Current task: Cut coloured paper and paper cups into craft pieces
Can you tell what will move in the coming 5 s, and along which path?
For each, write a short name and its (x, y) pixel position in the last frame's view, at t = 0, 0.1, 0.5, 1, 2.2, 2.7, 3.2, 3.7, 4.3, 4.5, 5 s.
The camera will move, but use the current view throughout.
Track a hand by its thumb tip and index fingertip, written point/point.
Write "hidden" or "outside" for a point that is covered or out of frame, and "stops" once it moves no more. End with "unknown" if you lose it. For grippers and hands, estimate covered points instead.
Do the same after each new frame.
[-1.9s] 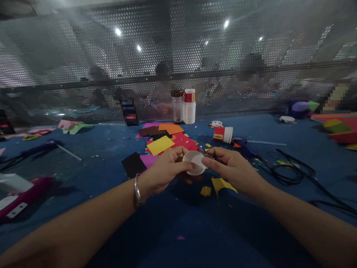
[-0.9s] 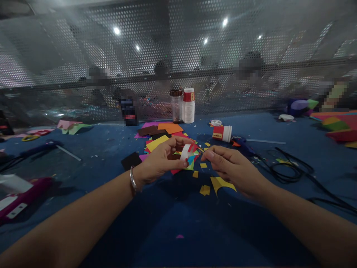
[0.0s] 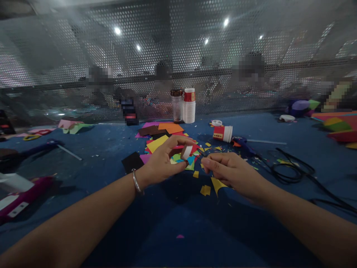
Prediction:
white paper cup base: (187, 152) (187, 152) (187, 152) (193, 175) (187, 160) (190, 164) (192, 165) (192, 164) (190, 162) (189, 158) (190, 161)
small metal snips: (203, 155) (203, 155) (203, 155) (209, 160) (200, 154) (202, 156) (202, 156) (202, 155) (206, 150) (208, 147) (209, 153)
left hand: (188, 164)/(194, 147) (188, 164)/(194, 147) (187, 163)/(194, 145) (196, 162)/(198, 175) (195, 160)/(195, 159) (200, 164)/(199, 162) (203, 165)/(198, 166) (203, 165)/(197, 167) (199, 162)/(198, 158) (194, 156)/(196, 156) (187, 148)/(194, 156)
right hand: (197, 158)/(208, 175) (198, 159)/(209, 175) (198, 159)/(211, 175) (199, 165)/(205, 170) (201, 157)/(211, 170) (201, 161)/(209, 172) (202, 162)/(213, 174) (202, 161)/(213, 173) (207, 149)/(223, 164) (208, 145)/(219, 160) (206, 156)/(222, 164)

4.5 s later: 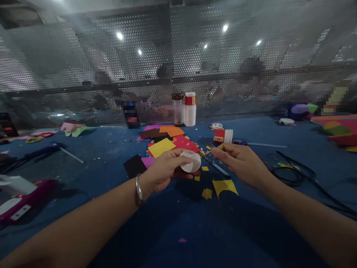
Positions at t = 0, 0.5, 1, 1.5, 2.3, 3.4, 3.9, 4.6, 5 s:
white paper cup base: (190, 162) (191, 165) (193, 189) (190, 193) stops
small metal snips: (209, 151) (210, 157) (213, 157) (214, 156) (220, 156) (220, 157) (219, 157) (219, 157) (212, 151)
purple paper sheet: (148, 162) (148, 162) (148, 162) (148, 162) (148, 162) (148, 162) (142, 174) (154, 147) (174, 146)
yellow paper square: (161, 147) (161, 147) (161, 147) (163, 148) (162, 147) (182, 161) stops
left hand: (195, 160)/(197, 159) (189, 152)/(195, 159) (191, 205)/(195, 193) (171, 152)/(173, 147) (159, 153)/(157, 141) (142, 145)/(141, 145) (149, 168)/(149, 157) (156, 141)/(150, 138) (170, 140)/(168, 139)
right hand: (209, 149)/(220, 163) (207, 159)/(223, 168) (209, 161)/(224, 169) (212, 160)/(223, 167) (218, 161)/(222, 158) (218, 163)/(222, 161) (218, 162)/(222, 159) (219, 160)/(222, 158) (209, 155)/(209, 156)

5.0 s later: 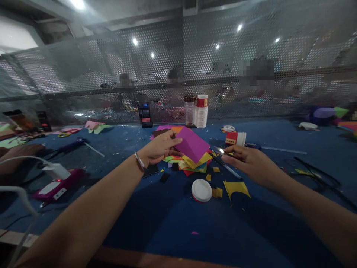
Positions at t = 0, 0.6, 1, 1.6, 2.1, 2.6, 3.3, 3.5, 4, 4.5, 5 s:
small metal snips: (224, 152) (228, 146) (223, 157) (244, 139) (227, 146) (222, 149) (222, 153) (222, 153) (222, 154) (223, 153) (220, 156)
purple paper sheet: (191, 144) (194, 143) (204, 150) (210, 145) (200, 142) (200, 145) stops
left hand: (184, 140)/(182, 138) (186, 141)/(183, 132) (194, 144)/(195, 138) (204, 146)/(200, 141) (205, 146)/(203, 145) (205, 148)/(203, 146) (207, 149)/(205, 146) (206, 149)/(204, 146) (206, 150)/(205, 146) (209, 151)/(206, 147) (208, 153)/(207, 151)
right hand: (222, 156)/(221, 157) (223, 153)/(226, 150) (219, 165)/(224, 166) (231, 145)/(236, 151) (225, 147)/(228, 159) (223, 150)/(231, 167) (222, 155)/(223, 168) (222, 155)/(222, 167) (221, 155)/(218, 167) (222, 155)/(225, 169) (222, 155)/(222, 169)

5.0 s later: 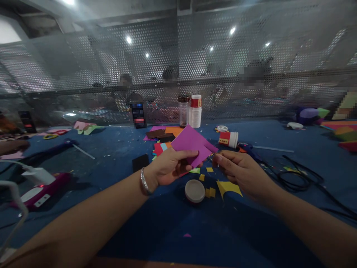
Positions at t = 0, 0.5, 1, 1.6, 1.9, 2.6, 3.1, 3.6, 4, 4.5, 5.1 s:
purple paper sheet: (194, 147) (197, 151) (199, 153) (201, 155) (201, 156) (204, 162) (206, 165) (210, 174) (212, 176) (213, 181) (204, 187)
left hand: (200, 153)/(199, 151) (209, 158)/(207, 155) (200, 143)/(197, 145) (203, 149)/(198, 144) (204, 151)/(200, 147) (203, 148)/(199, 152) (206, 153)/(203, 154) (211, 158)/(207, 160) (209, 161)/(206, 164) (209, 163)/(206, 168) (207, 166)/(198, 170)
right hand: (213, 155)/(214, 169) (213, 156)/(207, 166) (213, 156)/(208, 167) (214, 156)/(207, 165) (212, 159)/(204, 164) (212, 159)/(207, 167) (212, 160)/(213, 171) (212, 160)/(216, 173) (212, 161)/(216, 175) (210, 161)/(214, 174) (208, 162)/(214, 175)

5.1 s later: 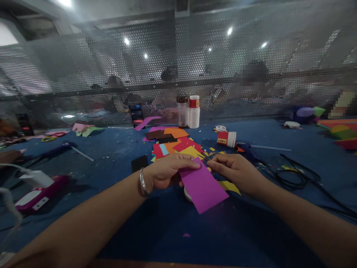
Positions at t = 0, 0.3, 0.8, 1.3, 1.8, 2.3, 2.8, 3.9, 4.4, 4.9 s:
small metal snips: (207, 159) (205, 157) (207, 157) (207, 156) (216, 156) (209, 158) (212, 159) hidden (210, 160) (207, 157)
purple paper sheet: (202, 186) (180, 164) (182, 151) stops
narrow purple paper strip: (147, 122) (118, 169) (118, 169) (129, 156) (193, 179) (201, 172) (206, 175) (212, 182) (200, 181) (185, 175)
left hand: (205, 166)/(197, 170) (183, 156)/(180, 158) (140, 157)/(142, 151) (145, 152)/(144, 147) (213, 167)/(202, 165) (207, 159)/(196, 161) (216, 162)/(201, 163) (217, 167)/(203, 168) (211, 170)/(199, 167) (206, 164)/(197, 162)
right hand: (206, 162)/(213, 175) (205, 163)/(214, 174) (205, 163)/(215, 173) (205, 162)/(213, 171) (206, 157)/(211, 164) (213, 151)/(215, 164) (210, 155)/(216, 170) (210, 157)/(214, 171) (210, 157)/(219, 174) (210, 156)/(218, 173)

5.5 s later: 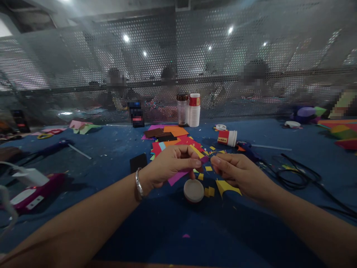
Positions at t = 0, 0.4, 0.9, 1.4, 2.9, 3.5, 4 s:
small metal snips: (208, 156) (210, 155) (209, 155) (208, 155) (219, 150) (206, 155) (205, 159)
narrow purple paper strip: (183, 173) (190, 162) (190, 149) (189, 148) (193, 151) (188, 141) (195, 143)
left hand: (205, 164)/(199, 164) (196, 163)/(190, 159) (192, 150)/(186, 144) (197, 150)/(190, 146) (208, 157)/(202, 158) (201, 155)/(197, 150) (206, 162)/(192, 148)
right hand: (210, 158)/(221, 175) (211, 156)/(221, 174) (211, 155)/(220, 173) (212, 154)/(220, 173) (210, 157)/(218, 164) (208, 156)/(208, 170) (206, 160)/(219, 177)

